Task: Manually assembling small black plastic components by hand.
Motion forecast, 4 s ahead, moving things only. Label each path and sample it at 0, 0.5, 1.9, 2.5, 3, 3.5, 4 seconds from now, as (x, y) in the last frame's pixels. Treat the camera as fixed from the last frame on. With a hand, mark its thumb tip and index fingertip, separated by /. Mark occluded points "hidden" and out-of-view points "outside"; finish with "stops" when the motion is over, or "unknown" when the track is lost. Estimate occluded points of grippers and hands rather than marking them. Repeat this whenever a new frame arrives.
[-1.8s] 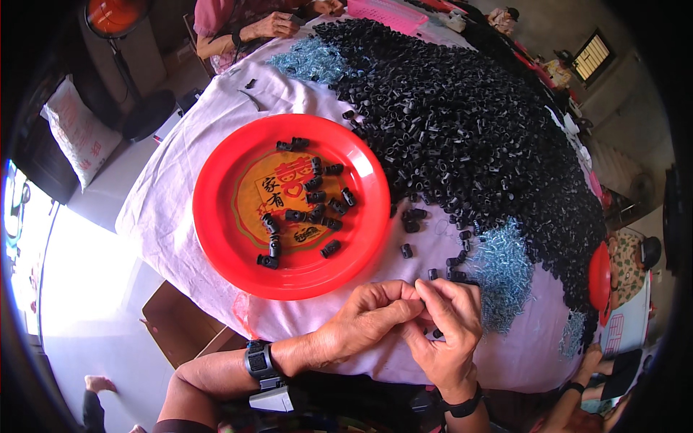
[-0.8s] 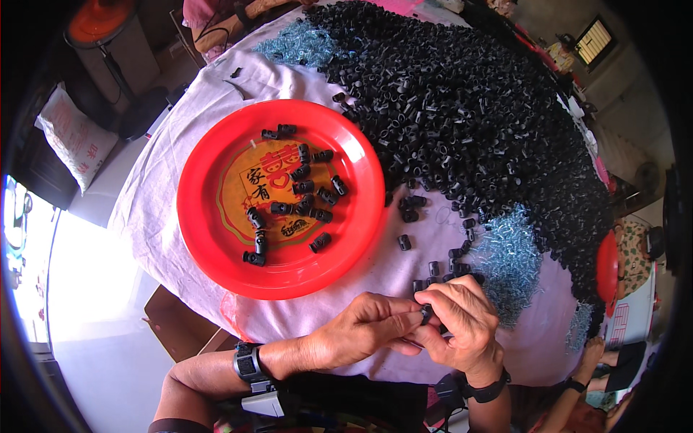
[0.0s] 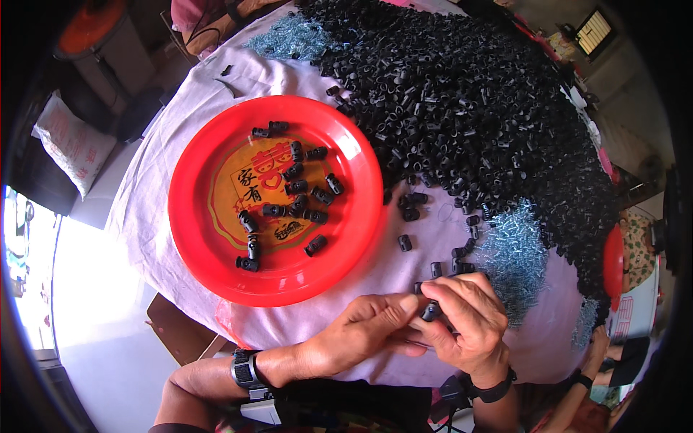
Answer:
black plastic cord lock: (431, 312) (442, 344) (240, 136) stops
black plastic cord lock barrel: hidden hidden hidden hidden hidden (411, 269) (429, 319)
small metal spring: hidden hidden hidden hidden (455, 297) (453, 305) (438, 324)
left hand: (411, 302)/(435, 314) (410, 298)/(435, 308) (409, 338)/(419, 322) (403, 317)/(417, 295) (379, 265)/(408, 217) (404, 281)/(407, 260) (419, 312)/(427, 307)
right hand: (420, 312)/(429, 284) (422, 329)/(443, 303) (494, 294)/(493, 286) (456, 291)/(455, 283) (456, 302)/(459, 298) (453, 311)/(455, 304) (439, 329)/(446, 317)

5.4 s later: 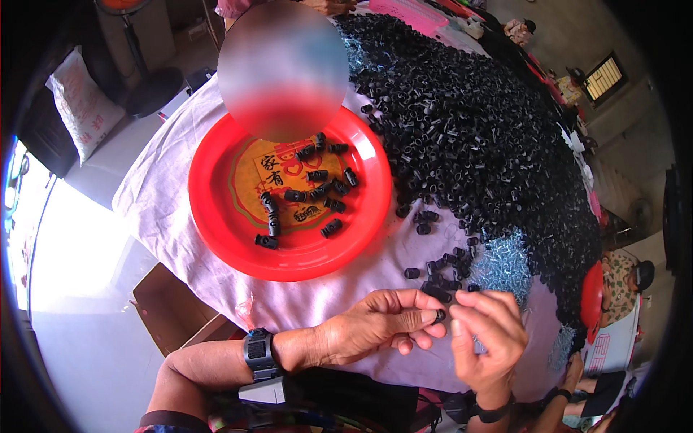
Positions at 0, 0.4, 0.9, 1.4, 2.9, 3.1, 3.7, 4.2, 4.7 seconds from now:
black plastic cord lock barrel: (439, 316) (437, 314) (438, 315) (434, 316) (430, 330) (428, 330) (432, 321) stops
small black plastic plunger: hidden hidden hidden (450, 309) (439, 330) (437, 331) hidden hidden hidden
left hand: (427, 315)/(443, 311) (427, 311)/(444, 310) (429, 310)/(446, 310) (428, 312)/(441, 310) (429, 340)/(433, 327) (428, 339)/(432, 327) (431, 323)/(432, 320) (428, 327)/(434, 329) (427, 316)/(439, 319)
right hand: (459, 318)/(458, 307) (433, 250)/(429, 236) (426, 234)/(426, 224) (447, 317)/(455, 300) (447, 334)/(450, 324) (444, 334)/(447, 324) (430, 330)/(445, 306) (424, 336)/(447, 307) (415, 329)/(437, 296)

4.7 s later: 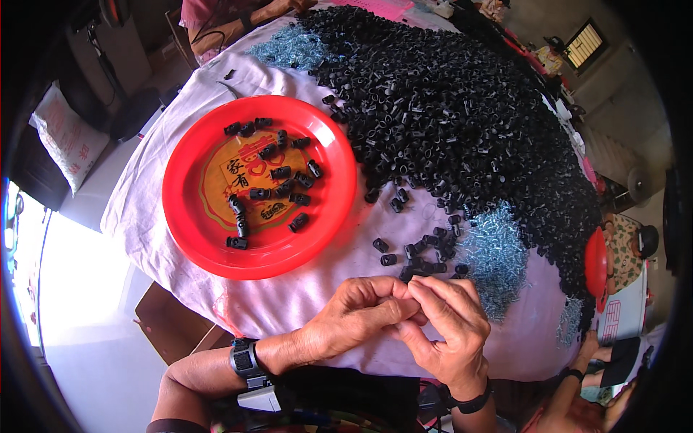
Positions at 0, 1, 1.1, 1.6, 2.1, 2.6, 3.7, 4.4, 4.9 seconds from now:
black plastic cord lock barrel: (420, 309) (425, 309) (428, 312) (425, 306) (335, 210) (216, 142) stops
left hand: (408, 302)/(424, 305) (398, 295)/(421, 307) (400, 293)/(424, 303) (407, 308)/(420, 313) (402, 356)/(411, 346) (394, 341)/(406, 322) (379, 302)/(403, 279) (446, 305)/(435, 307) (445, 298)/(439, 303)
right hand: (399, 318)/(415, 281) (408, 309)/(425, 283) (409, 309)/(430, 282) (411, 309)/(426, 279) (333, 244)/(308, 182) (449, 270)/(444, 263) (479, 292)/(479, 278) (451, 316)/(456, 300) (477, 297)/(478, 286)

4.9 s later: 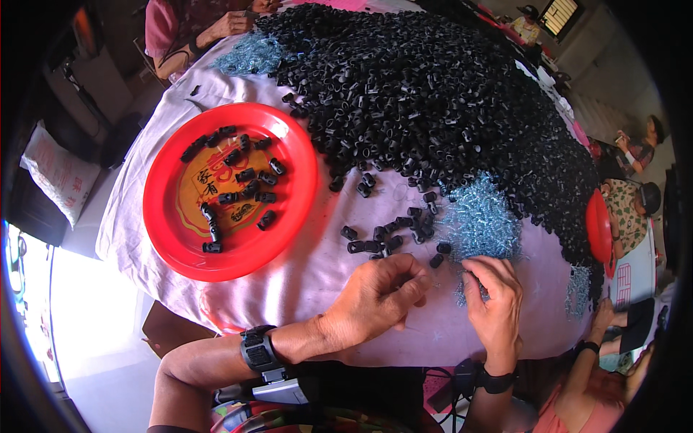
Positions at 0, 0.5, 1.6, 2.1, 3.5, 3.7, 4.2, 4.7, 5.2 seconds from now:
small metal spring: hidden (426, 264) (420, 264) (419, 259) (399, 290) (390, 289) hidden hidden hidden
left hand: (428, 281)/(424, 287) (399, 267)/(396, 254) (353, 248)/(370, 218) (335, 233)/(352, 206) (378, 279)/(393, 266) (369, 287)/(385, 273) (380, 293)/(398, 283) (373, 289)/(396, 282) (371, 289)/(400, 280)
right hand: (467, 277)/(467, 265) (430, 273)/(431, 265) (429, 267)/(428, 263) (427, 263)/(426, 259) (403, 297)/(405, 284) (398, 297)/(397, 278) (406, 303)/(395, 283) (407, 293)/(394, 276) (394, 206)/(390, 191)

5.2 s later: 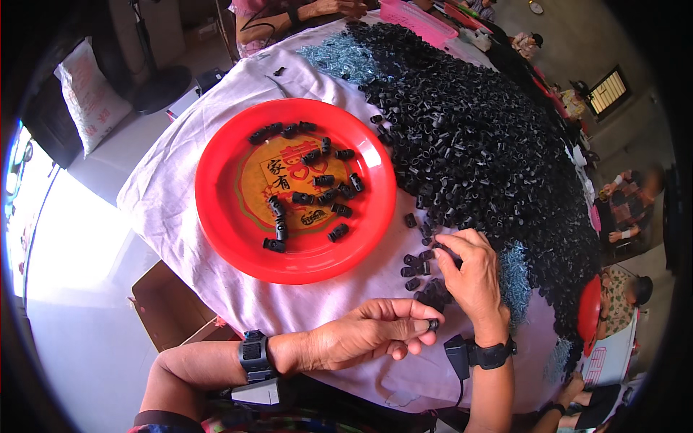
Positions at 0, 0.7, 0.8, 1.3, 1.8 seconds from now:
right hand: (444, 251)/(444, 237) (440, 333)/(444, 314) (441, 334)/(445, 317) (444, 335)/(448, 319) (442, 339)/(445, 323)

